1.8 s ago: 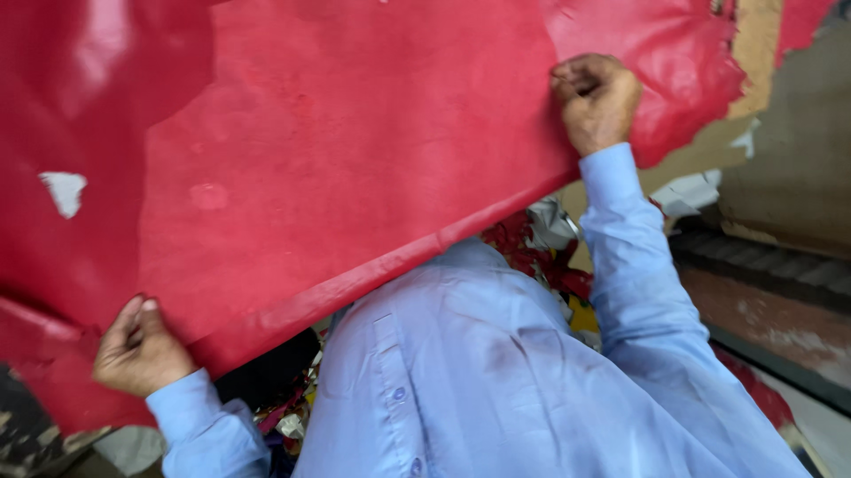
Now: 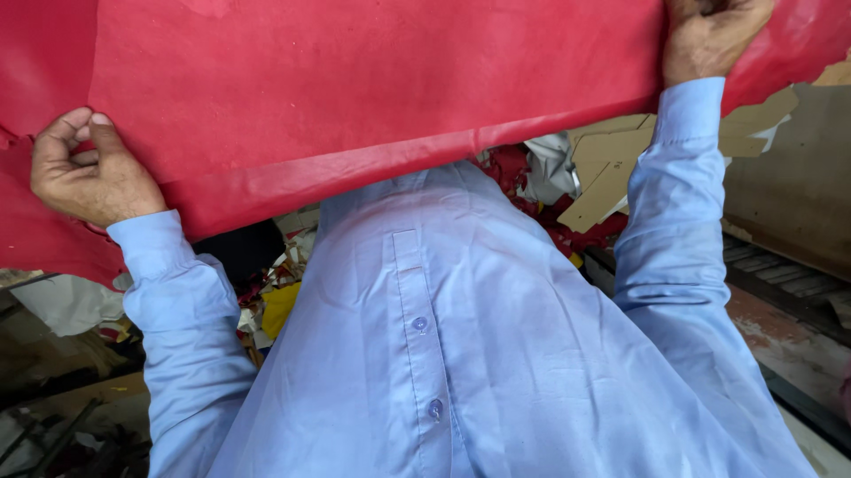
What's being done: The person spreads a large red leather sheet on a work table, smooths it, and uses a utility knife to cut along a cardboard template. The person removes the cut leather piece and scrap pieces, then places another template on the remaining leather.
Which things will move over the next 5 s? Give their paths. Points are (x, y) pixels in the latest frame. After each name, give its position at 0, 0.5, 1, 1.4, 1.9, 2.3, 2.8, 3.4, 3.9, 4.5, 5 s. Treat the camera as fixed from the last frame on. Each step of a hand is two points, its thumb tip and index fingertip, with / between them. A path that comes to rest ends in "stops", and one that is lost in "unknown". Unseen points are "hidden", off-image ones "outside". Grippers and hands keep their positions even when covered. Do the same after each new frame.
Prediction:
large red leather sheet: (47, 60) (47, 60) (47, 60) (47, 60) (47, 60) (47, 60) (47, 60) (47, 60) (47, 60) outside outside
red leather pattern piece: (372, 53) (359, 41) (369, 27) (381, 13) outside outside (365, 5) outside stops
left hand: (105, 127)/(89, 118) (91, 93)/(77, 84) (227, 77)/(191, 49) (448, 70)/outside (434, 77)/outside (430, 76)/outside (431, 74)/outside (433, 76)/outside outside unknown

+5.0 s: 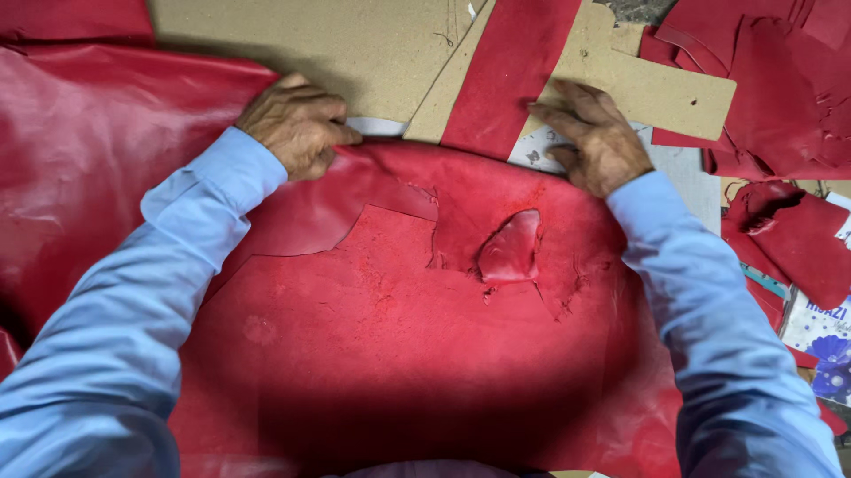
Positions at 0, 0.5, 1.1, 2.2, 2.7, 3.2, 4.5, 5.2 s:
large red leather sheet: (286, 212) (305, 221) (299, 220) (291, 235) (275, 243) (275, 243) (303, 246) (290, 255)
red leather strip: (512, 66) (459, 59) (416, 123) (416, 123) (416, 123) hidden (537, 126) (497, 131)
tan cardboard template: (645, 88) (620, 102) (599, 126) stops
left hand: (323, 149)/(353, 138) (339, 173)/(336, 131) (328, 160)/(301, 137) (447, 353)/(441, 299) (444, 372)/(443, 303) (440, 368)/(440, 295) (449, 371)/(430, 293) (447, 370)/(430, 293)
right hand: (549, 154)/(535, 110) (493, 78)/(510, 34) (594, 179)/(623, 183) (641, 229)/(690, 207) (654, 192)/(671, 167) unknown

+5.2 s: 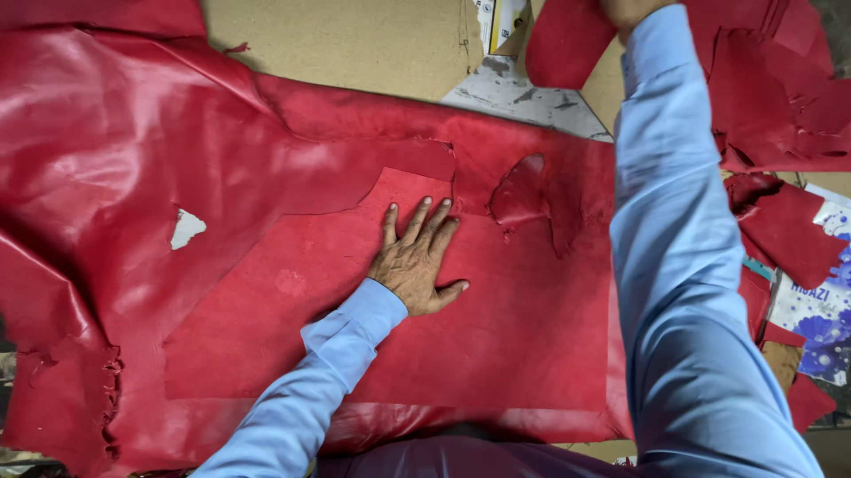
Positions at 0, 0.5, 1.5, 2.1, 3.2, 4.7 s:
large red leather sheet: (319, 173) (319, 174) (342, 190) (342, 190) (287, 224) (327, 218)
teal utility knife: (758, 268) (758, 268) (758, 268) (758, 268) (703, 250) (614, 237)
red leather strip: (522, 63) (492, 60) hidden hidden hidden hidden
left hand: (464, 287)/(451, 217) (459, 285)/(442, 217) (462, 294)/(446, 226) (465, 379)/(457, 312) (432, 463)/(421, 460) (575, 290)/(581, 203)

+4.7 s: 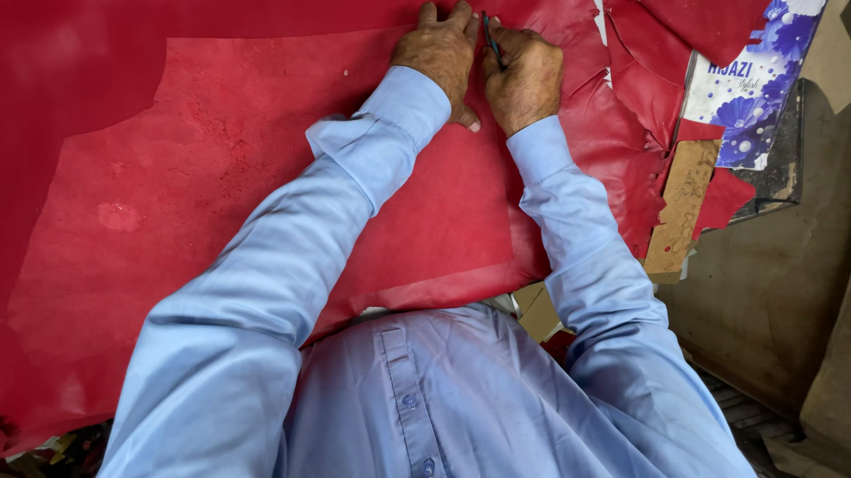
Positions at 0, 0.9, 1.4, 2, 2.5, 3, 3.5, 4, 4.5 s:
teal utility knife: (495, 48) (493, 79) (491, 112) (502, 146) (507, 172) (514, 208) (513, 228) (505, 230) (516, 224)
left hand: (470, 135)/(469, 11) (465, 133)/(465, 27) unknown
right hand: (489, 51)/(492, 21) (490, 78)/(486, 58) (490, 114)/(487, 89) (501, 143)/(500, 122) (508, 171)/(508, 147) (518, 214)/(519, 190) (516, 235)/(517, 214) (514, 238)/(513, 214) (517, 240)/(528, 217)

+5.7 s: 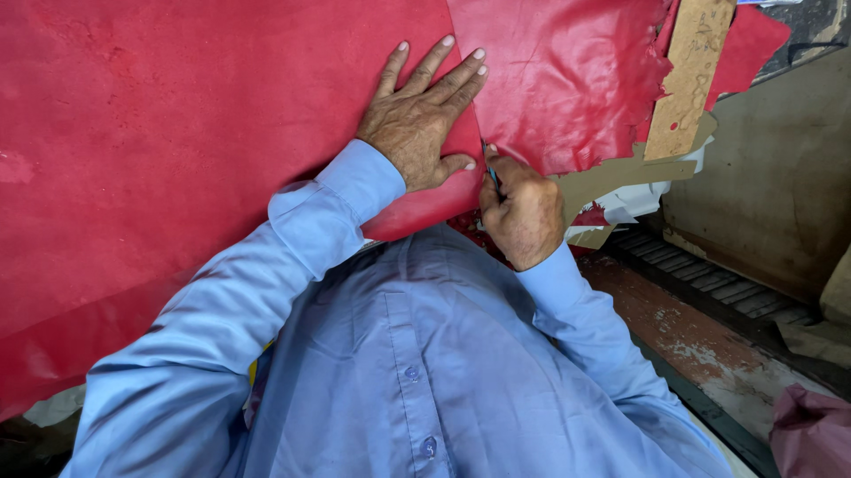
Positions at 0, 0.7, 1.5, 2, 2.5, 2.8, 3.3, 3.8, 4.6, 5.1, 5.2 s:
teal utility knife: (493, 177) (526, 206) (280, 255) outside outside (5, 282) (26, 326) (22, 321) (60, 313) (174, 292) (188, 288)
left hand: (464, 171)/(480, 70) (475, 174)/(496, 74) outside (2, 215)/(15, 201) (30, 212)/(41, 199) (30, 201)/(42, 190) (27, 192)/(43, 184) outside (34, 349)/outside (57, 348)/(14, 316) (53, 351)/(9, 318)
right hand: (488, 179)/(488, 158) (523, 215)/(520, 186) (293, 270)/(283, 248) outside outside outside (23, 332)/(13, 303) (51, 327)/(1, 323) (67, 327)/(23, 320) (179, 309)/(130, 296) (196, 308)/(146, 293)

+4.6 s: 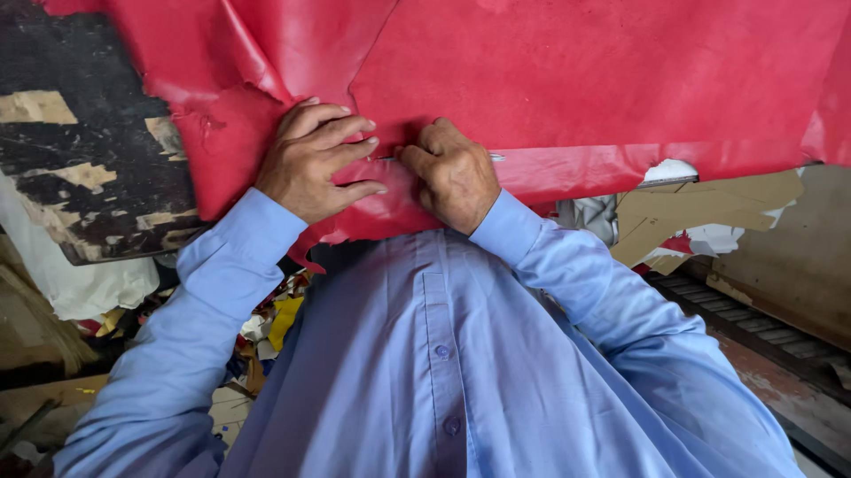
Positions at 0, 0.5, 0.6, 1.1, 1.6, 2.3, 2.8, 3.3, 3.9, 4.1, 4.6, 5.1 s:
teal utility knife: (432, 157) (532, 160) (543, 160) (608, 167) (647, 167) (628, 147) (639, 141) (647, 138) (639, 149) (642, 152) (672, 155) (696, 156)
left hand: (379, 190)/(372, 146) (400, 193)/(394, 151) (402, 193)/(395, 150) (387, 202)/(380, 163) (366, 209)/(355, 169) (554, 175)/(550, 147) (554, 158)/(562, 132) (551, 162)/(569, 125) (522, 179)/(554, 136) (507, 185)/(543, 141) (491, 190)/(529, 145) (468, 203)/(505, 156)
right hand: (424, 173)/(405, 155) (517, 179)/(500, 154) (530, 182)/(514, 154) (594, 181)/(582, 158) (633, 185)/(621, 158) (602, 147)/(598, 144) (617, 144)/(607, 137) (631, 149)/(617, 135) (621, 162)/(610, 141) (626, 164)/(613, 144) (653, 169)/(643, 147) (679, 174)/(667, 151)

